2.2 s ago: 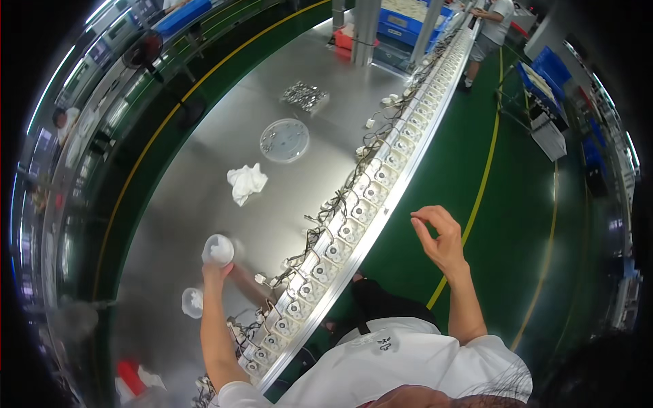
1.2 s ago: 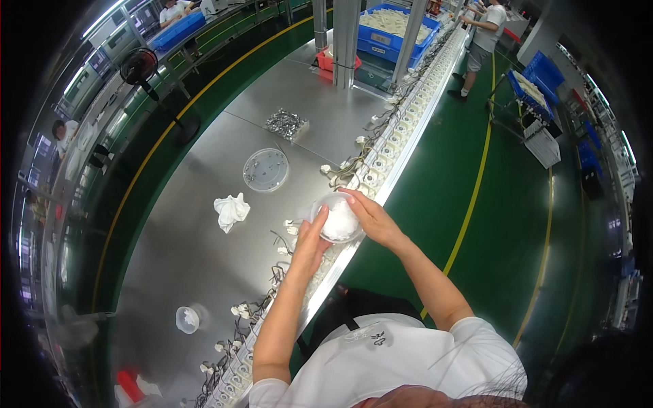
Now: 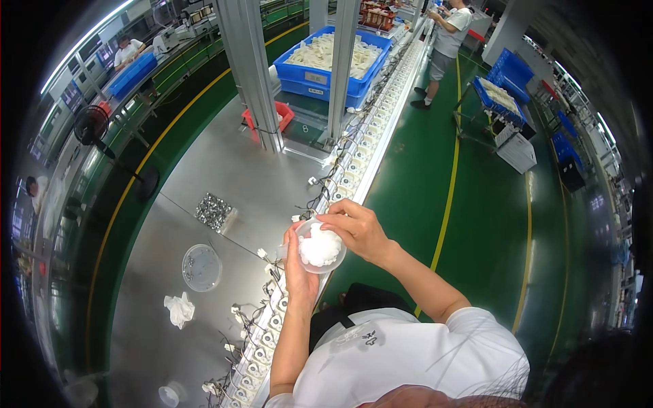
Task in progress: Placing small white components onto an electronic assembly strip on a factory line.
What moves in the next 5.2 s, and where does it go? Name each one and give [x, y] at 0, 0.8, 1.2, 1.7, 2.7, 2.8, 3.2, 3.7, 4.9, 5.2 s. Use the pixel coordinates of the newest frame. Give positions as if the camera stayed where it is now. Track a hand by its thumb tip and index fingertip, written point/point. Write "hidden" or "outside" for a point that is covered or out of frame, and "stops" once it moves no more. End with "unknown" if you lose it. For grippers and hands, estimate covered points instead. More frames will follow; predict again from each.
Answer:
clear plastic cup of small white components: [320, 246] [307, 246] [310, 245] [312, 243] [337, 226] [337, 225] [337, 220] [327, 226] [335, 233] [340, 235]
left hand: [289, 231]/[303, 223] [275, 238]/[284, 226] [276, 239]/[286, 227] [280, 236]/[290, 225] [313, 217]/[319, 209] [314, 216]/[320, 209] [309, 211]/[318, 204] [296, 218]/[305, 209] [307, 225]/[314, 218] [312, 223]/[321, 218]
right hand: [328, 226]/[322, 216] [357, 178]/[355, 175] [351, 185]/[350, 182] [353, 191]/[351, 189] [343, 212]/[342, 198] [343, 211]/[342, 199] [353, 183]/[353, 180] [359, 172]/[358, 169] [359, 187]/[358, 185] [359, 204]/[358, 201]

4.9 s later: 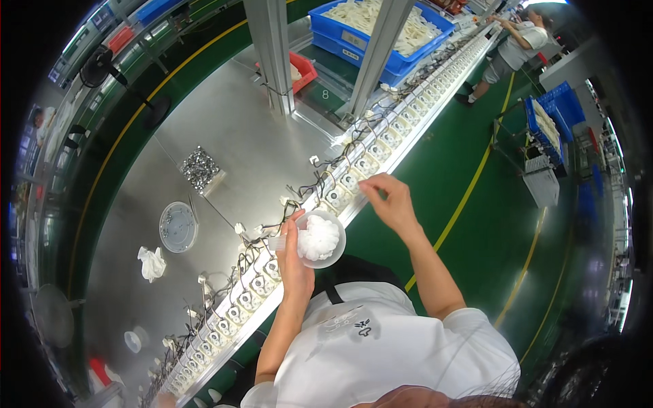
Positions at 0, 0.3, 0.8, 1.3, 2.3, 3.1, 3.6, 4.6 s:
clear plastic cup of small white components: [319, 239] [325, 243] [334, 240] hidden hidden [305, 202] [318, 210] [312, 215]
left hand: [289, 223]/[302, 213] [296, 222]/[310, 214] [303, 220]/[316, 211] unknown
right hand: [365, 189]/[364, 185] [357, 212]/[358, 208] [384, 151]/[385, 150] [375, 150]/[379, 149] [380, 147]/[380, 147] [353, 151]/[356, 150] [316, 163]/[319, 162] [305, 175]/[304, 172]

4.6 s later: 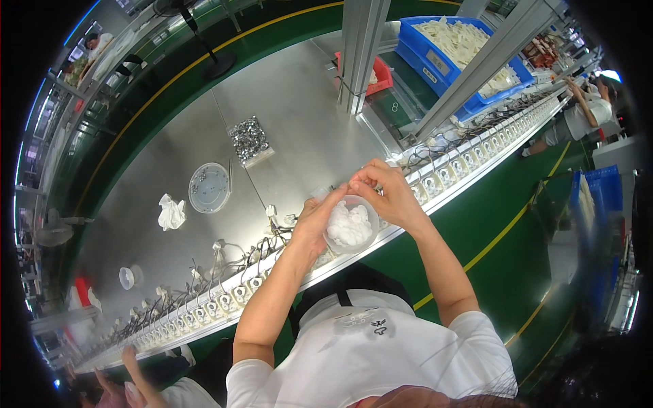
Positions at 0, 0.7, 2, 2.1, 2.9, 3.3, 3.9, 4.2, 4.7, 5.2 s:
clear plastic cup of small white components: [350, 225] [355, 229] [363, 230] [362, 230] [360, 228] [359, 229] [367, 239] [368, 239] [372, 241] [375, 242]
left hand: [345, 186]/[356, 191] [350, 187]/[360, 196] [366, 197]/[368, 196] [368, 198]/[370, 196] [366, 195]/[363, 194] [362, 198]/[361, 195] [370, 207]/[368, 204] [372, 208]/[372, 206] [376, 209]/[377, 208] unknown
right hand: [356, 186]/[357, 182] [359, 186]/[362, 188] [382, 199]/[382, 197] [382, 200]/[385, 200] [375, 200]/[378, 196] [416, 189]/[415, 186] [433, 183]/[434, 182] stops

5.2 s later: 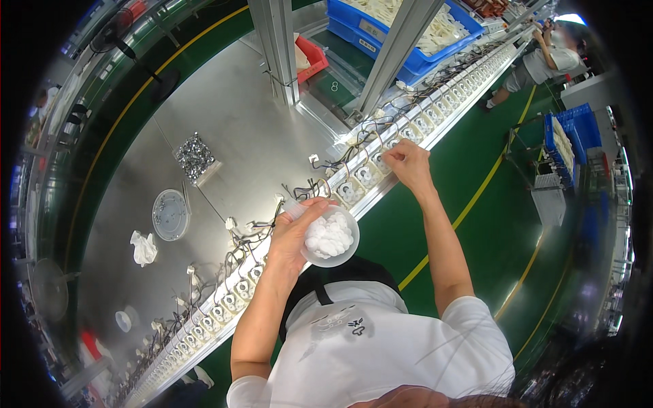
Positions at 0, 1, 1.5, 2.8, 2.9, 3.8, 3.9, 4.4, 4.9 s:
clear plastic cup of small white components: [331, 236] [338, 238] [339, 241] [328, 249] [328, 249] [328, 248] [328, 248] [327, 250] [319, 256]
right hand: [387, 156]/[389, 158] [345, 202]/[340, 195] [350, 207]/[353, 204] [370, 171]/[373, 166] [371, 171]/[372, 166] [378, 175]/[378, 173] [376, 176]/[377, 172] [377, 172]/[376, 174] [379, 177]/[379, 175]

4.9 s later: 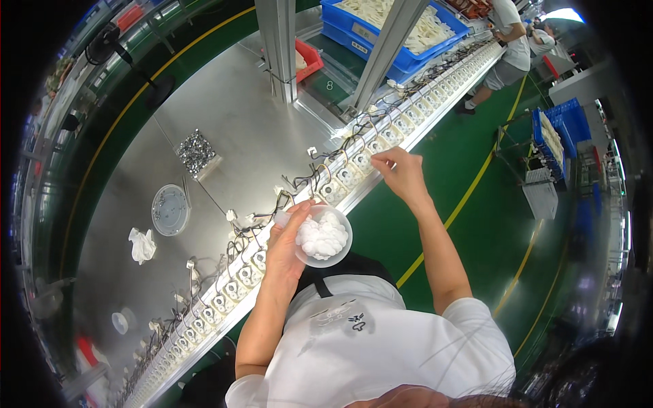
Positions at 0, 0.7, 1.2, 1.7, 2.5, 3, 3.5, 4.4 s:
clear plastic cup of small white components: [322, 237] [314, 253] [306, 265] [304, 270] [254, 276] [253, 277] [268, 273] [272, 274]
left hand: [309, 205]/[315, 201] [295, 226]/[306, 221] [291, 239]/[301, 234] [288, 243]/[298, 239] [226, 254]/[236, 249] [224, 256]/[236, 248] [239, 253]/[256, 242] [246, 256]/[261, 245]
right hand: [377, 164]/[377, 163] [323, 232]/[326, 223] [308, 245]/[309, 237] [305, 259]/[299, 250] [349, 191]/[350, 186] [345, 193]/[343, 189] [351, 185]/[348, 182] [285, 252]/[276, 243]

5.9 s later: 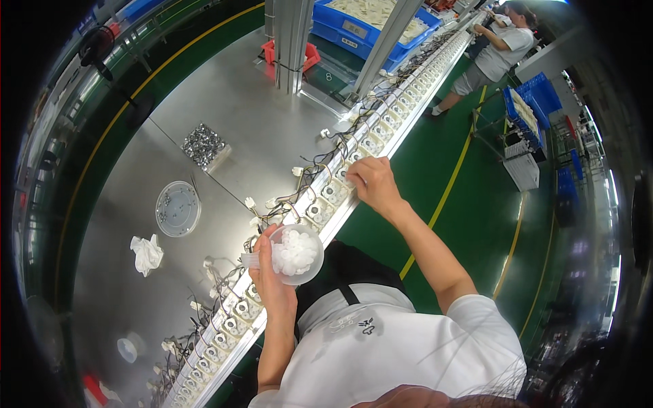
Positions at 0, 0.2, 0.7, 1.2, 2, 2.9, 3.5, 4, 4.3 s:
clear plastic cup of small white components: [294, 254] [297, 254] [308, 253] [307, 259] [298, 261] [304, 261] [306, 267] [292, 264] [280, 265]
left hand: [263, 239]/[274, 228] [265, 238]/[277, 227] [279, 236]/[289, 225] [280, 241]/[291, 230] [268, 245]/[279, 234] [273, 244]/[285, 233] [280, 250]/[289, 238] [261, 249]/[274, 238] [245, 252]/[258, 239]
right hand: [353, 177]/[352, 176] [353, 174]/[353, 175] [323, 221]/[324, 206] [309, 237]/[304, 229] [341, 193]/[342, 190] [340, 200]/[340, 192] [311, 245]/[310, 235] [331, 216]/[329, 210] [331, 210]/[330, 206]

